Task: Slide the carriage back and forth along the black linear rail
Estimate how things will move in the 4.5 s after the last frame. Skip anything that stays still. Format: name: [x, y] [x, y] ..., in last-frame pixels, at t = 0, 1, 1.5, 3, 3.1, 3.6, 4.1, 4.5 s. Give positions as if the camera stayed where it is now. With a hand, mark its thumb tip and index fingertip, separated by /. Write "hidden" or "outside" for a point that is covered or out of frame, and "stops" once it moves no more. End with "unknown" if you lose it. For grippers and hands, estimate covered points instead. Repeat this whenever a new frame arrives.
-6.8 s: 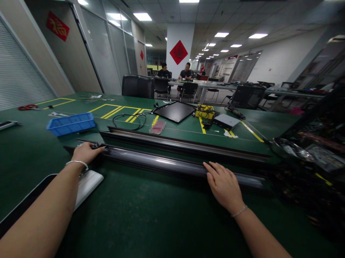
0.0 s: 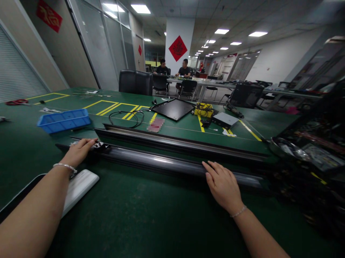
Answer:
small black rail carriage with metal top: [101, 147] [102, 148] hidden [108, 149] stops
left hand: [92, 140]/[96, 140] [95, 146]/[96, 147] unknown

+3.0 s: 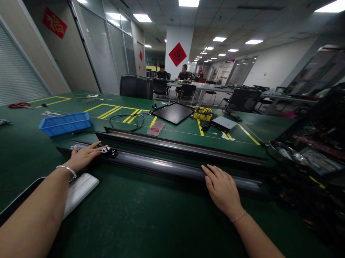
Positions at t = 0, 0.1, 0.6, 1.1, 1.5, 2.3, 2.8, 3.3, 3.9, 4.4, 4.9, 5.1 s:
left hand: [98, 149]/[106, 147] [98, 150]/[106, 148] [100, 157]/[105, 153] [103, 161]/[104, 150] unknown

